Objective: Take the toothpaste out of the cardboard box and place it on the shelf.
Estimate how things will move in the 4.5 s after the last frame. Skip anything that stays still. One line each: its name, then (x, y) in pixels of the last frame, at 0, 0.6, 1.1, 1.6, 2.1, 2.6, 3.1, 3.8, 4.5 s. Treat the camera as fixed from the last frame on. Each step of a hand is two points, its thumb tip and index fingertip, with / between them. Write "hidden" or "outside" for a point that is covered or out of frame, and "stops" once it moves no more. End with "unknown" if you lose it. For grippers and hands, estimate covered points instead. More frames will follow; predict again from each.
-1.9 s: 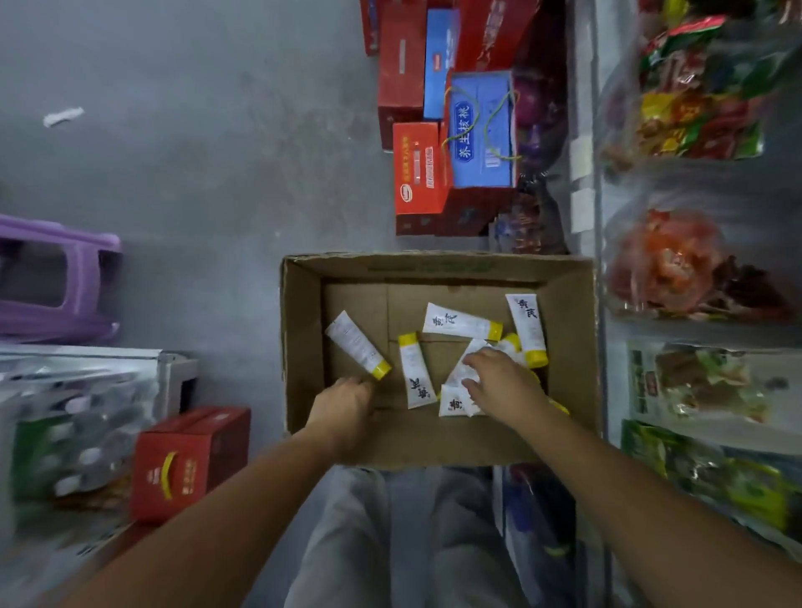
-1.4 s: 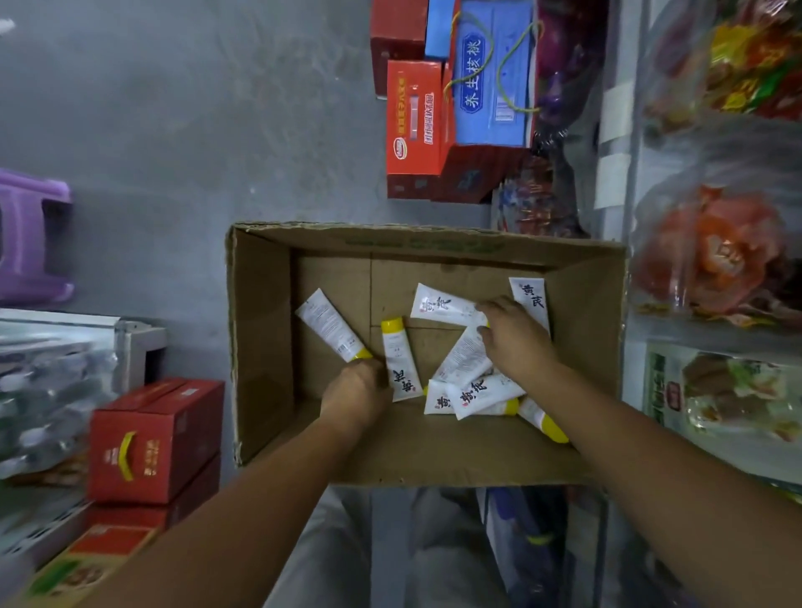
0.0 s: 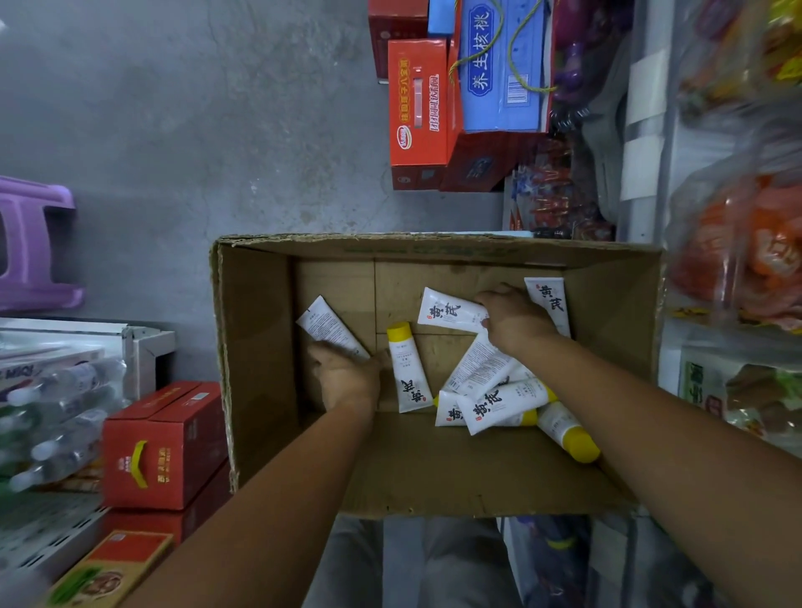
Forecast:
white toothpaste tube with yellow cap: (331, 331) (349, 339) (372, 361) (478, 451) hidden hidden hidden hidden hidden
white toothpaste tube with yellow cap: (454, 312) (452, 313) (482, 328) (660, 452) hidden hidden hidden hidden hidden
left hand: (386, 353)/(322, 346) (378, 368)/(342, 350) (389, 394)/(358, 354) (473, 522)/(465, 421) unknown
right hand: (488, 320)/(480, 301) (492, 328)/(475, 298) (497, 368)/(505, 332) (618, 504)/(663, 444) unknown

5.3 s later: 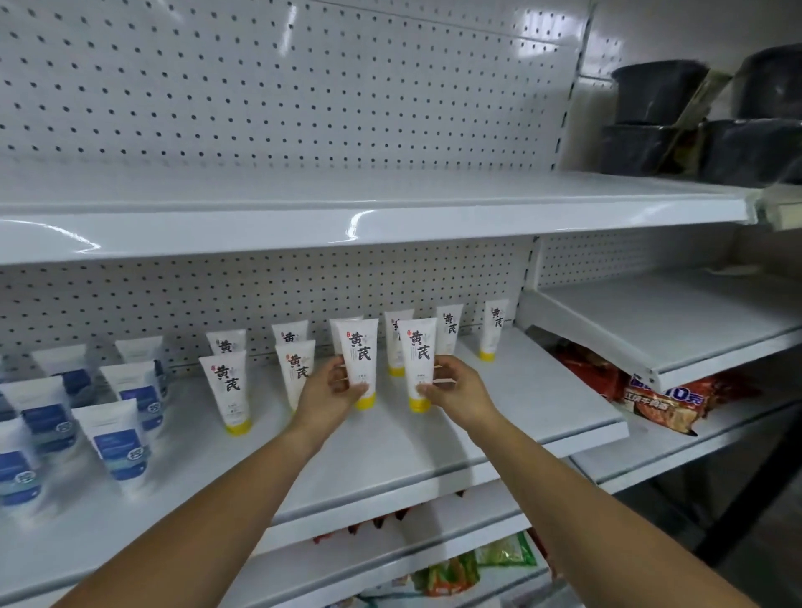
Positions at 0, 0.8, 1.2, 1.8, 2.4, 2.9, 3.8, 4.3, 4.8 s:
white toothpaste tube with yellow cap: (360, 361) (359, 369) (359, 370) (377, 356) stops
white toothpaste tube with yellow cap: (419, 362) (416, 355) (412, 361) (425, 356) (425, 348) (415, 353) (434, 356) stops
left hand: (365, 388)/(353, 364) (361, 393)/(353, 372) (360, 395)/(352, 377) (386, 363)/(378, 355) (418, 338)/(415, 320) (408, 343)/(410, 324) (421, 327)/(411, 304) (386, 339)/(357, 340) (191, 437)/(135, 470)
right hand: (418, 390)/(424, 368) (418, 382)/(421, 361) (416, 389)/(418, 366) (428, 382)/(429, 359) (421, 376)/(422, 355) (413, 381)/(414, 359) (433, 368)/(431, 352) (444, 324)/(446, 319) (274, 391)/(269, 369)

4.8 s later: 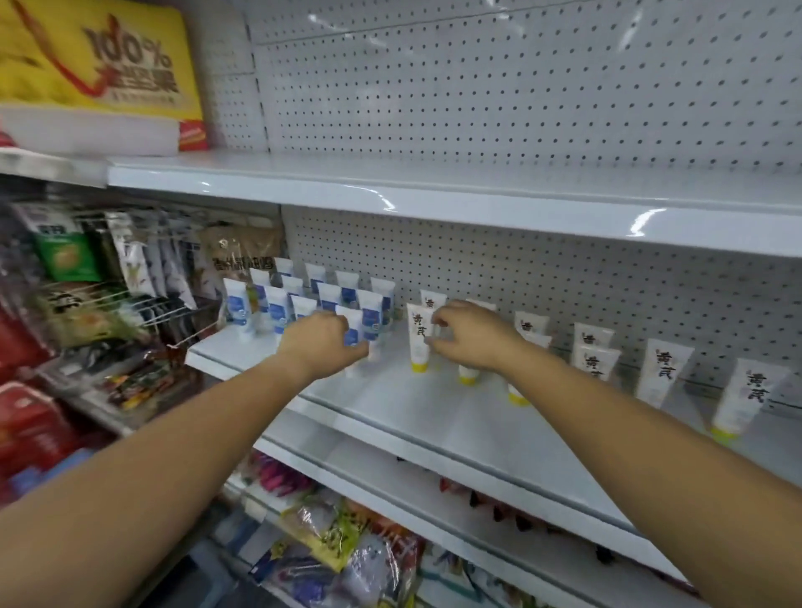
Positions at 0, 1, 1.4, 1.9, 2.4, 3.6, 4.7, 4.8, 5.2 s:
white toothpaste tube with yellow cap: hidden hidden hidden hidden hidden (146, 560) (135, 544) (122, 542) (63, 507)
white toothpaste tube with yellow cap: hidden hidden hidden (147, 551) (147, 551) (148, 546) (142, 526) (136, 517) (112, 467)
left hand: (369, 342)/(338, 346) (21, 449)/(1, 468) (23, 478)/(18, 465) (40, 539)/(31, 539) (82, 588)/(84, 585) (141, 569)/(129, 573) (120, 556)/(117, 556) (107, 554)/(106, 553) (46, 511)/(46, 505)
right hand: (425, 336)/(433, 322) (71, 426)/(95, 413) (68, 442)/(81, 431) (104, 491)/(104, 486) (147, 529)/(138, 532) (145, 544)/(141, 543) (135, 532)/(129, 521) (126, 523)/(119, 512) (105, 466)/(104, 452)

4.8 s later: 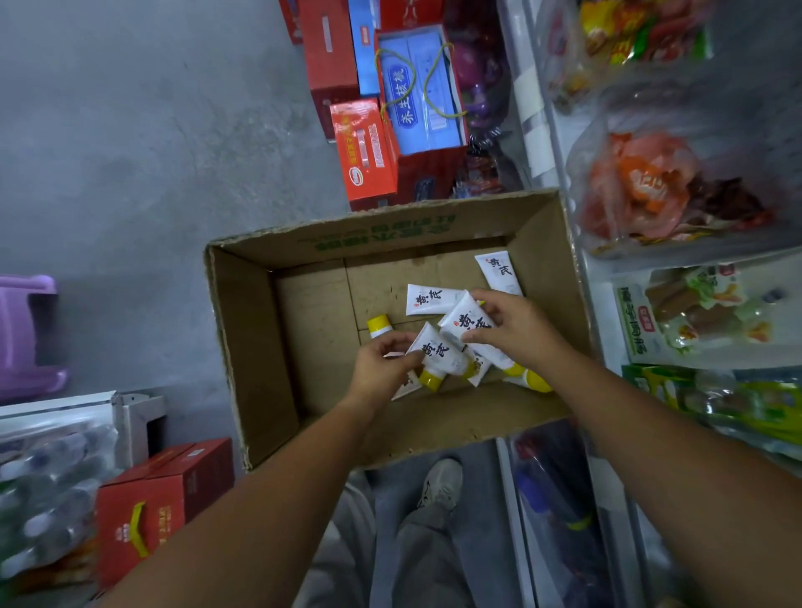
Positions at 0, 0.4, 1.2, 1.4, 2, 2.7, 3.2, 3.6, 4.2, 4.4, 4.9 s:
white toothpaste tube with yellow cap: (441, 352) (426, 326) hidden hidden hidden hidden hidden hidden hidden hidden hidden
white toothpaste tube with yellow cap: (477, 332) (553, 313) hidden hidden hidden hidden hidden hidden hidden hidden hidden
left hand: (419, 355)/(417, 344) (399, 313)/(403, 289) unknown
right hand: (463, 341)/(462, 298) (545, 303)/(569, 261) unknown

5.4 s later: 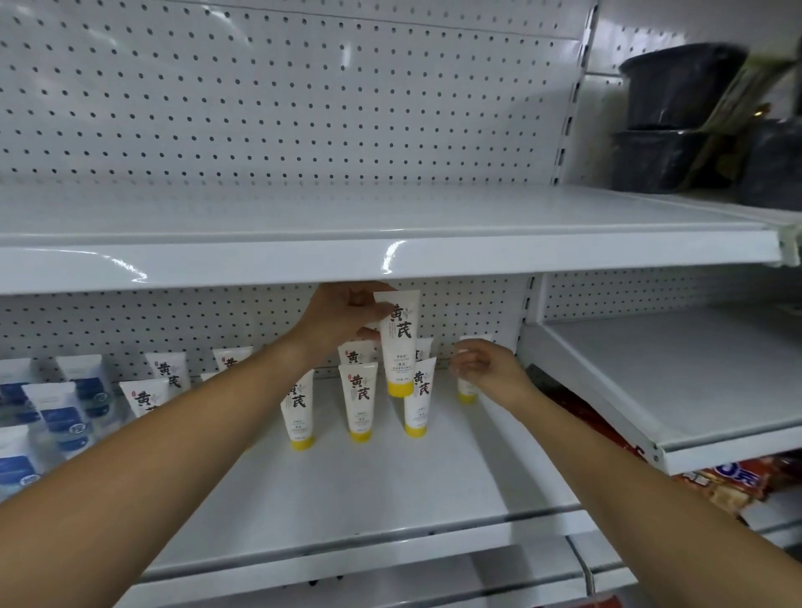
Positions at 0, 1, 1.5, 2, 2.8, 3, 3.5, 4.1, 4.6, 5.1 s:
white toothpaste tube with yellow cap: (399, 342) (514, 371) (498, 390) (501, 391) (494, 416) (494, 416) hidden hidden hidden hidden
left hand: (390, 311)/(391, 296) (501, 352)/(510, 337) (490, 375)/(495, 360) (488, 368)/(486, 344) (334, 365)/(303, 353) (211, 405)/(171, 420) outside outside outside outside
right hand: (461, 376)/(457, 356) (505, 409)/(508, 376) (489, 427)/(489, 395) (497, 419)/(496, 388) (424, 351)/(423, 330) (327, 373)/(334, 357) outside outside outside outside

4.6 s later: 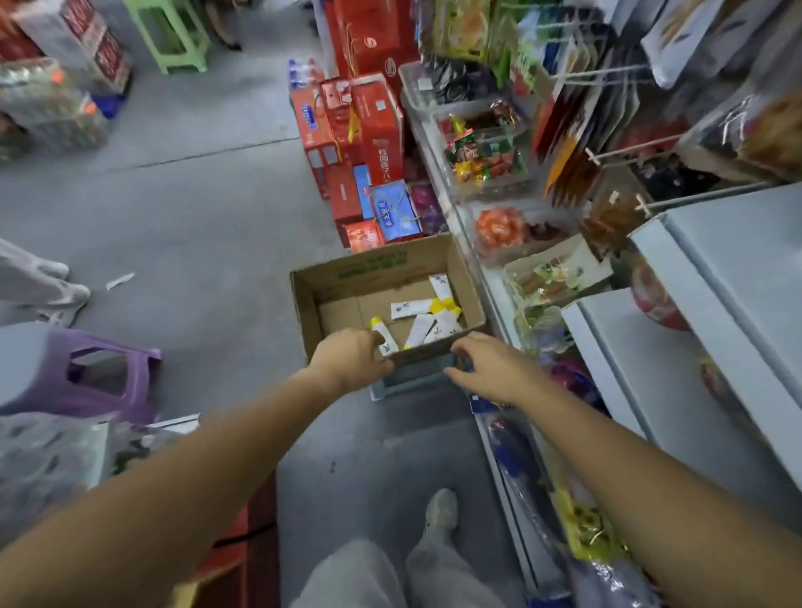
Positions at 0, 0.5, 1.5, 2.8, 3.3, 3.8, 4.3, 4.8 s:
white toothpaste tube with yellow cap: (383, 335) (383, 335) (383, 335) (388, 347) (383, 346) (375, 332) (365, 300) (354, 267)
white toothpaste tube with yellow cap: (414, 308) (414, 308) (414, 308) (402, 315) (400, 314) (404, 294) (412, 266) (420, 223)
left hand: (395, 361)/(378, 348) (366, 337)/(370, 329) (375, 354)/(384, 343) (378, 331)/(388, 330) (369, 330)/(376, 329) (358, 338)/(362, 326) (367, 312)/(357, 300) (357, 281)/(346, 268)
right hand: (445, 367)/(453, 347) (419, 330)/(425, 323) (410, 332)/(412, 329) (404, 305)/(395, 302) (401, 304)/(395, 305) (405, 293)/(399, 285) (411, 261)/(405, 245) (423, 217)/(424, 197)

